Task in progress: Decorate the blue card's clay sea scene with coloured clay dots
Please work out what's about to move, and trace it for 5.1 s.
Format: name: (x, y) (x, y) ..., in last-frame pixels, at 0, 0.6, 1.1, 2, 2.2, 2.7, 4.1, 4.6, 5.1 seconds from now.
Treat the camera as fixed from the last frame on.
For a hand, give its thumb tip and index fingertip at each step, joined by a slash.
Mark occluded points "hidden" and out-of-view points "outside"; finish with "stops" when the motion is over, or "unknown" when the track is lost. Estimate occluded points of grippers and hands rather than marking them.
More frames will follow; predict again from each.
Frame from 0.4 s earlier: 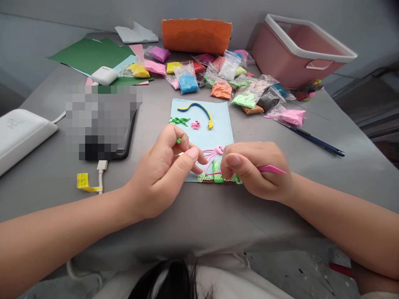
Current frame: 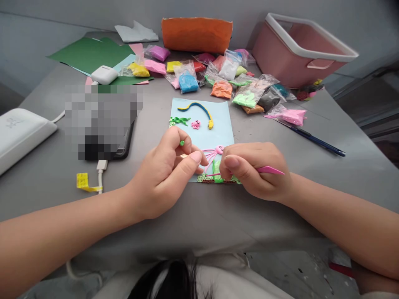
pink plastic sculpting tool: (256, 170) (254, 168) (254, 168) (271, 183) (270, 186) (276, 179) (263, 169) (265, 191) (273, 173)
small green clay lump: (182, 144) (184, 146) (184, 146) (212, 164) (215, 169) (215, 162) hidden (201, 158) hidden
left hand: (201, 152)/(188, 157) (204, 156)/(189, 161) (203, 155)/(190, 160) (215, 165)/(207, 159) (223, 171)/(199, 157) (220, 165)/(190, 153) (216, 153)/(210, 161) (224, 175)/(205, 159) (222, 160)/(193, 158)
right hand: (222, 160)/(229, 182) (222, 159)/(230, 180) (221, 160)/(229, 180) (214, 168)/(209, 170) (215, 172)/(208, 175) (219, 162)/(220, 167) (217, 162)/(221, 162) (215, 168)/(211, 172) unknown

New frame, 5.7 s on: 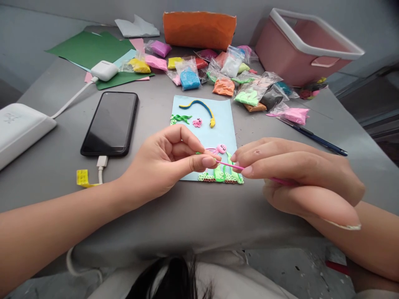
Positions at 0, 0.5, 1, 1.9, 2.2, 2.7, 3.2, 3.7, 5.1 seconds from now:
pink plastic sculpting tool: (276, 179) (276, 176) (279, 170) (259, 171) (257, 171) (265, 167) (260, 154) (255, 161) (276, 178)
left hand: (224, 159)/(196, 156) (222, 156)/(201, 156) (211, 139)/(207, 142) (204, 130)/(210, 145) (206, 131)/(210, 146) (205, 132)/(208, 148) (215, 144)/(210, 164) (213, 141)/(210, 162) (222, 169)/(213, 144)
right hand: (310, 221)/(240, 185) (297, 202)/(240, 176) (243, 157)/(238, 176) (224, 158)/(236, 181) (223, 160)/(235, 181) (231, 157)/(234, 181) (232, 140)/(233, 173) (224, 149)/(232, 178) (220, 166)/(214, 174)

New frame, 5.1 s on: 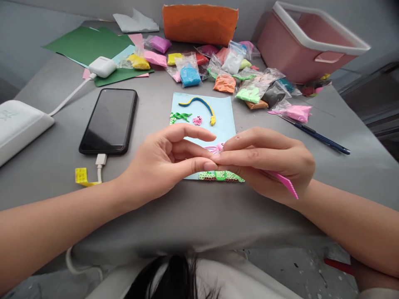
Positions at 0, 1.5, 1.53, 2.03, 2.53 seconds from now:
pink plastic sculpting tool: (279, 177) (303, 150) (300, 151) (292, 158) (270, 179)
left hand: (223, 167)/(213, 142) (219, 144)/(215, 157) (221, 145)/(212, 159) (219, 138)/(207, 164) (218, 146)/(221, 142)
right hand: (221, 164)/(214, 172) (266, 129)/(251, 141) (257, 133)/(249, 142) (239, 146)/(237, 148) (220, 161)/(217, 160)

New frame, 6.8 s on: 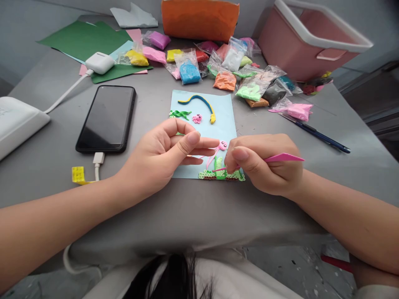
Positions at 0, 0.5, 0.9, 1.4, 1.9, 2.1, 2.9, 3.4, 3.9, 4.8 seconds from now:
pink plastic sculpting tool: (264, 161) (262, 161) (261, 162) (268, 157) (302, 151) (290, 168) (291, 204) (311, 176) (294, 183) (278, 201)
left hand: (210, 126)/(196, 142) (212, 128)/(196, 143) (210, 127)/(196, 144) (212, 129)/(199, 146) (218, 144)/(217, 151) (219, 158)/(218, 150) (228, 178)/(204, 151) (224, 147)/(217, 157) (227, 161)/(213, 157) (224, 176)/(219, 154)
right hand: (231, 153)/(235, 176) (229, 154)/(235, 177) (228, 155)/(234, 177) (240, 147)/(236, 174) (280, 133)/(248, 156) (236, 149)/(228, 152) (224, 168)/(219, 175) (267, 145)/(254, 156) (227, 161)/(229, 168) (222, 168)/(219, 172)

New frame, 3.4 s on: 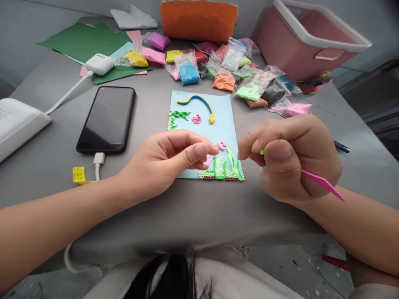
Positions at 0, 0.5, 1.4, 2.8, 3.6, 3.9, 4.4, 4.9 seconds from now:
pink plastic sculpting tool: (307, 174) (290, 182) (275, 199) (294, 187) (295, 208) (299, 203) (306, 196) (308, 198)
left hand: (222, 147)/(216, 156) (226, 160)/(211, 156) (223, 175)/(217, 154) (217, 158)/(227, 155) (232, 178)/(230, 175) (232, 171)/(223, 176) (228, 168)/(220, 175) (227, 167)/(222, 174)
right hand: (264, 145)/(251, 156) (226, 161)/(227, 167) (221, 168)/(218, 172) (225, 158)/(225, 164) (223, 166)/(216, 172) (233, 173)/(223, 158) unknown

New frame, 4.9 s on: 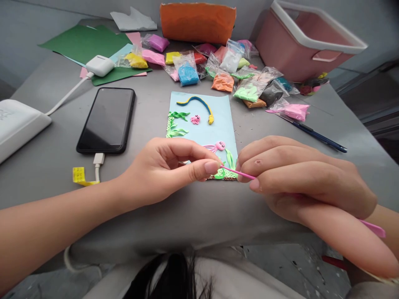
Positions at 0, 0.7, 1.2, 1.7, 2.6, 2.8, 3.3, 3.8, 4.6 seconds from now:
pink plastic sculpting tool: (299, 197) (293, 192) (284, 177) (253, 174) (256, 172) (265, 162) (267, 173) (284, 192) (274, 166)
left hand: (224, 168)/(219, 174) (222, 166)/(224, 173) (193, 120)/(194, 137) (201, 124)/(194, 143) (207, 127)/(197, 145) (207, 129)/(197, 147) (222, 163)/(206, 152) (228, 173)/(191, 154) (220, 158)/(212, 157)

